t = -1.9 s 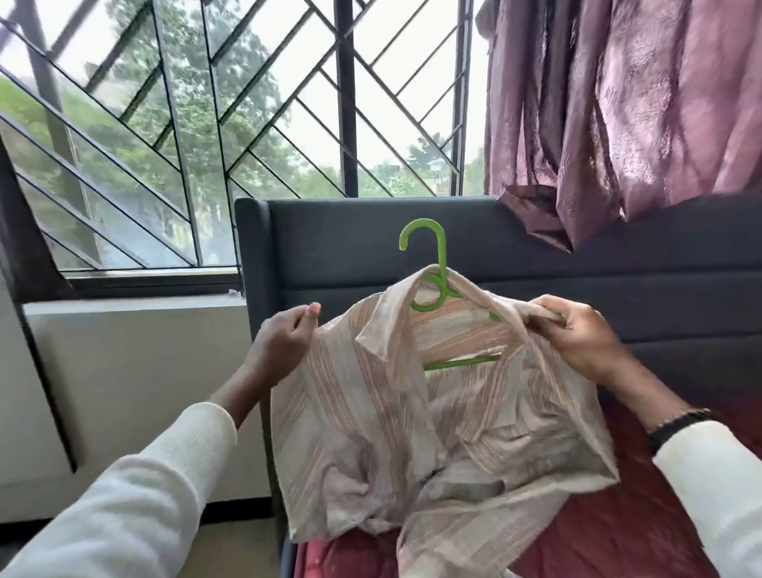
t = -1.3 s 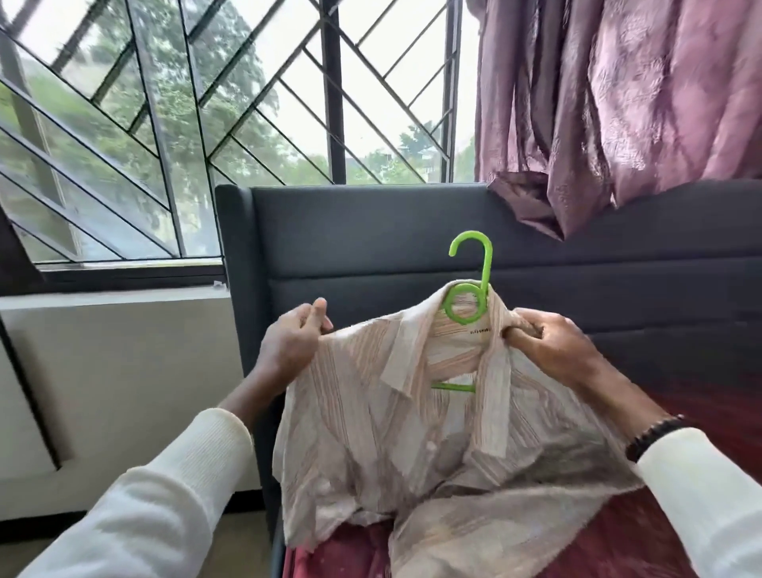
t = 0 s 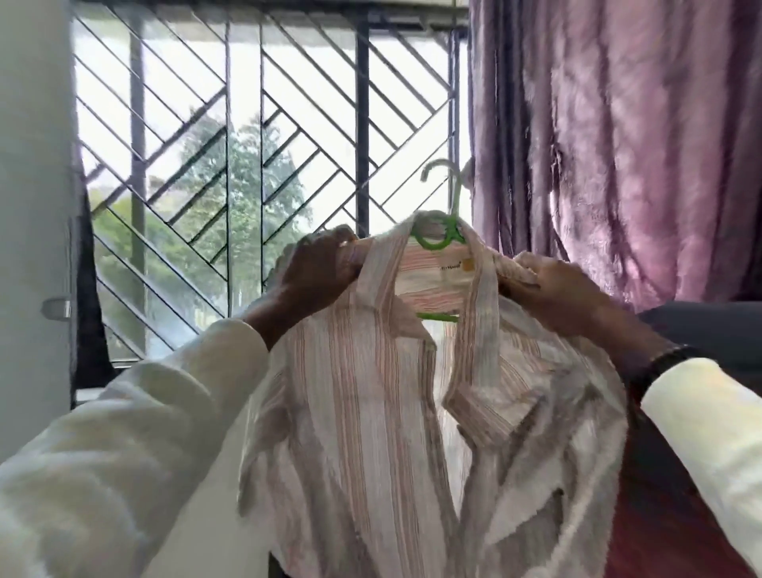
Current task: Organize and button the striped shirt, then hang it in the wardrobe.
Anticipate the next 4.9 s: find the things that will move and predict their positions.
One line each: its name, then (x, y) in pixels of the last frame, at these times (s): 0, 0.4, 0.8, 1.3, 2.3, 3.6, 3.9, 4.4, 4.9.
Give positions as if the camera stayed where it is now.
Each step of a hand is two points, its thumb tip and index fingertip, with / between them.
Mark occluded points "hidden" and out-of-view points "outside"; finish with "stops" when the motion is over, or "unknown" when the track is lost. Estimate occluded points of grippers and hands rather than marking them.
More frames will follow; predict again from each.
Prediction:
striped button-up shirt: (417, 417) (391, 411) (414, 562) outside outside outside stops
green plastic hanger: (441, 232) (406, 243) (411, 438) (415, 515) stops
left hand: (370, 251)/(357, 252) (349, 259)/(335, 257) (372, 459)/(367, 459) (377, 538)/(369, 523) (413, 557)/(404, 553) (414, 571)/(419, 570) (415, 571)/(417, 565) (414, 563)/(417, 556) (409, 559)/(410, 561)
right hand: (490, 274)/(513, 286) (445, 277)/(461, 282) (444, 460)/(464, 470) (450, 542)/(458, 532) (430, 533)/(436, 523) (418, 562)/(421, 539) (419, 569)/(420, 547) (424, 560)/(422, 557) (417, 558)/(417, 569)

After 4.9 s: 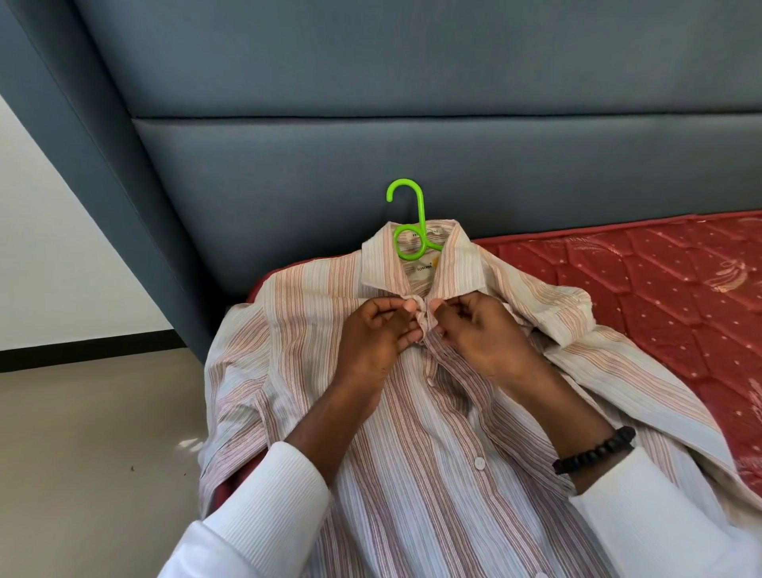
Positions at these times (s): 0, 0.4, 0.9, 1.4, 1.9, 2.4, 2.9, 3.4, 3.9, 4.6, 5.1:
striped button-up shirt: (431, 427) (429, 427) (423, 428) (433, 410) (430, 412) (433, 413) (436, 411) (443, 427) (452, 435) (458, 444) (450, 442)
left hand: (413, 305)/(412, 304) (421, 307)/(424, 312) (410, 314)/(410, 308) (418, 282)/(419, 312) (412, 293)/(422, 307) (410, 299)/(427, 312) (408, 281)/(416, 312) (417, 332)/(400, 310) (422, 331)/(421, 322) (448, 345)/(426, 343) (423, 343)/(432, 340)
right hand: (429, 303)/(430, 319) (429, 313)/(442, 312) (413, 320)/(417, 308) (428, 320)/(420, 313) (430, 315)/(431, 307) (434, 314)/(436, 302) (435, 303)/(430, 258) (418, 363)/(440, 334) (471, 326)/(473, 337) (442, 326)/(441, 335) (437, 342)/(433, 337)

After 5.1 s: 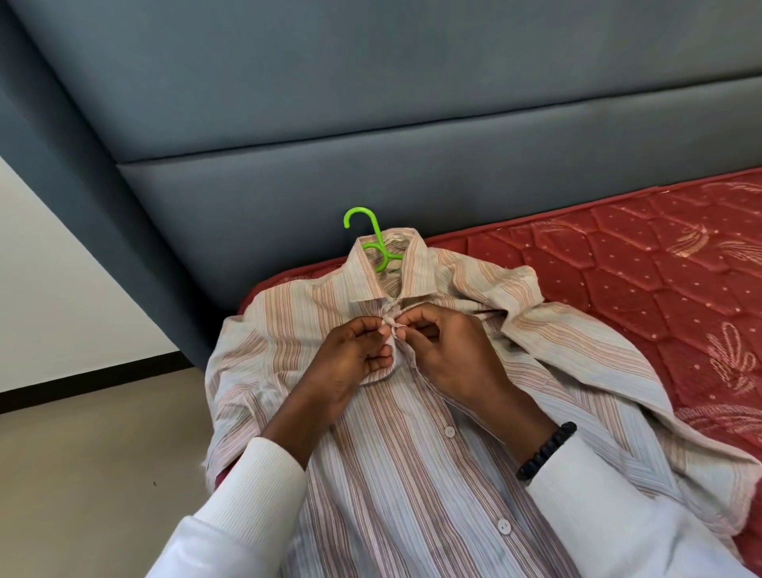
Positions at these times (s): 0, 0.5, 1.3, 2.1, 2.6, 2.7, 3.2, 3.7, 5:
striped button-up shirt: (419, 417) (413, 412) (416, 408) (417, 410) (414, 412) (413, 411) (430, 423) (440, 408) (448, 441)
left hand: (389, 332)/(396, 328) (387, 315)/(394, 317) (404, 317)/(383, 295) (393, 321)/(377, 296) (390, 317)/(383, 290) (393, 320)/(385, 291) (388, 316)/(389, 324) (425, 365)/(424, 363) (431, 367)/(414, 362)
right hand: (400, 329)/(396, 325) (400, 336)/(404, 327) (408, 314)/(409, 312) (397, 327)/(398, 316) (412, 326)/(399, 321) (414, 325)/(402, 322) (423, 381)/(427, 360) (445, 379)/(444, 367) (442, 364)/(445, 361)

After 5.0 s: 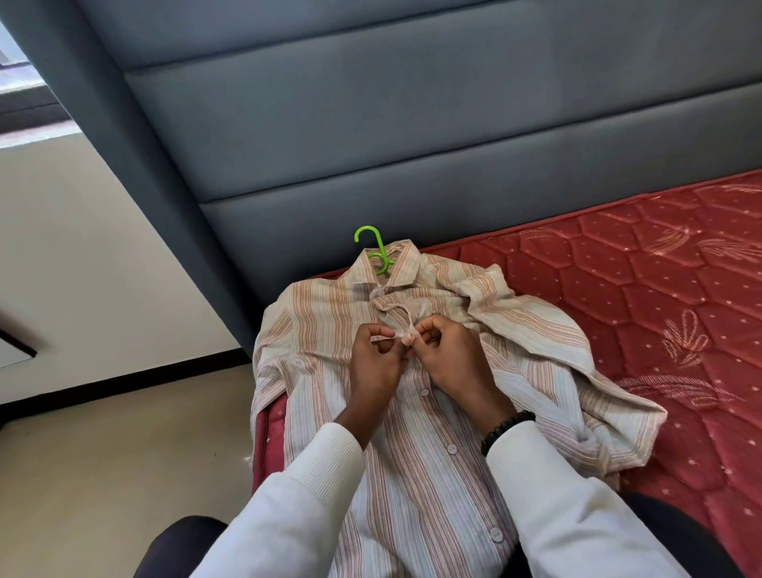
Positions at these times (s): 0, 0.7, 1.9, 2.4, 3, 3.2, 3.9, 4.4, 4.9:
striped button-up shirt: (417, 391) (412, 391) (410, 392) (435, 394) (425, 426) (423, 428) (424, 425) stops
left hand: (406, 337)/(393, 334) (401, 315)/(397, 306) (393, 329)/(387, 318) (431, 391)/(418, 382) (428, 385)/(412, 368) (426, 379)/(412, 367) (423, 373)/(401, 364) (427, 375)/(408, 361) (424, 375)/(427, 345)
right hand: (411, 334)/(415, 332) (413, 334)/(409, 332) (420, 351)/(423, 338) (450, 381)/(456, 379) (434, 385)/(437, 363) (433, 377)/(432, 357) (424, 396)/(427, 364) (425, 387)/(434, 364) (432, 385)/(422, 373)

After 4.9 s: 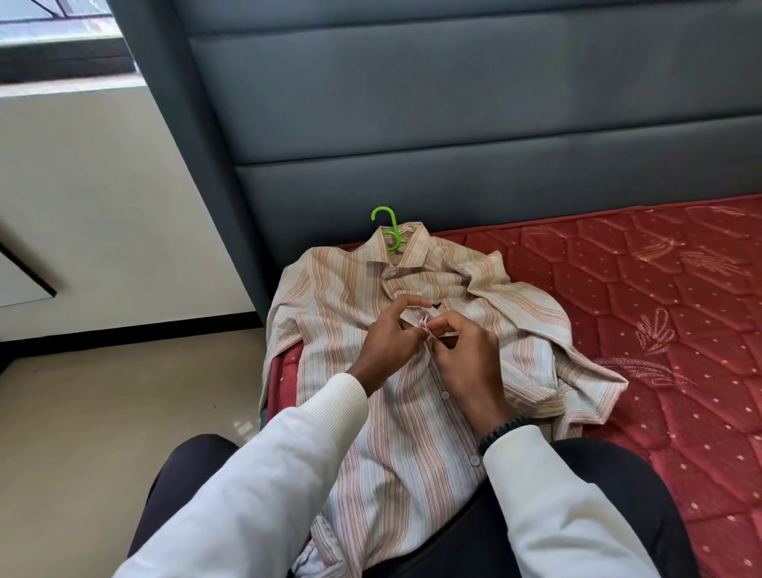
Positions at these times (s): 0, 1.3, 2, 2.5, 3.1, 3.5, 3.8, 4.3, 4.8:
striped button-up shirt: (420, 369) (418, 365) (426, 363) (426, 349) (429, 388) (418, 363) (418, 365) (424, 366) (425, 361)
left hand: (427, 331)/(433, 306) (418, 334)/(415, 330) (424, 341)/(409, 341) (456, 369)/(445, 383) (442, 365)/(443, 370) (454, 412)/(440, 393) (459, 403)/(442, 386) (455, 393)/(433, 377) (441, 381)/(434, 370)
right hand: (433, 341)/(426, 329) (423, 340)/(425, 334) (464, 352)/(462, 345) (460, 364)/(467, 372) (463, 367)/(454, 351) (474, 375)/(471, 369) (464, 380)/(466, 370) (451, 398)/(455, 377) (445, 387)/(442, 375)

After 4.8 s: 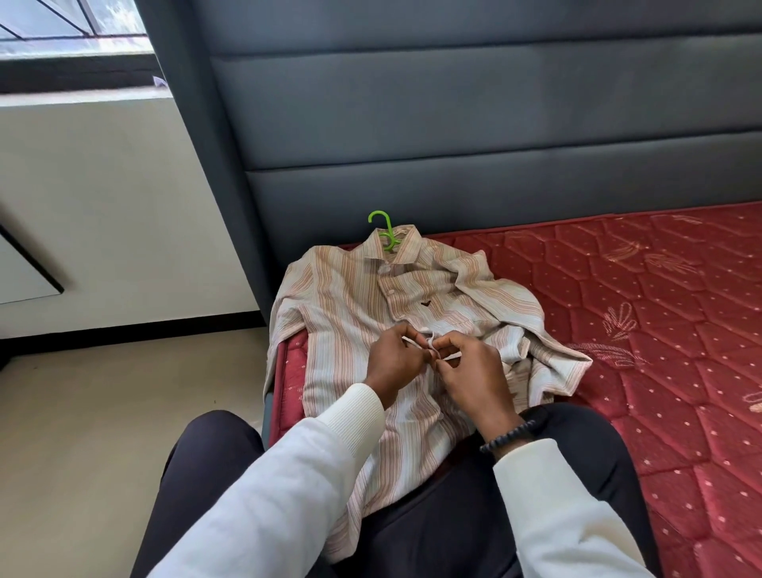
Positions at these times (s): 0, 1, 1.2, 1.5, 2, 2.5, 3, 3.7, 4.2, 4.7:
striped button-up shirt: (417, 340) (416, 326) (419, 324) (419, 338) (409, 338) (408, 347) (404, 344) stops
left hand: (430, 357)/(425, 347) (432, 344)/(431, 342) (427, 337)/(423, 338) (418, 324)/(415, 330) (425, 353)/(390, 338) (402, 339)/(406, 344) (407, 349)/(397, 338) (410, 342)/(395, 332) (406, 344)/(387, 332) (403, 343)/(383, 333)
right hand: (434, 362)/(431, 350) (441, 354)/(432, 346) (447, 347)/(433, 338) (433, 327)/(430, 319) (430, 329)/(432, 329) (416, 337)/(419, 342) (415, 354)/(417, 352) (416, 340)/(415, 339) (410, 341)/(411, 342) (398, 353)/(407, 344)

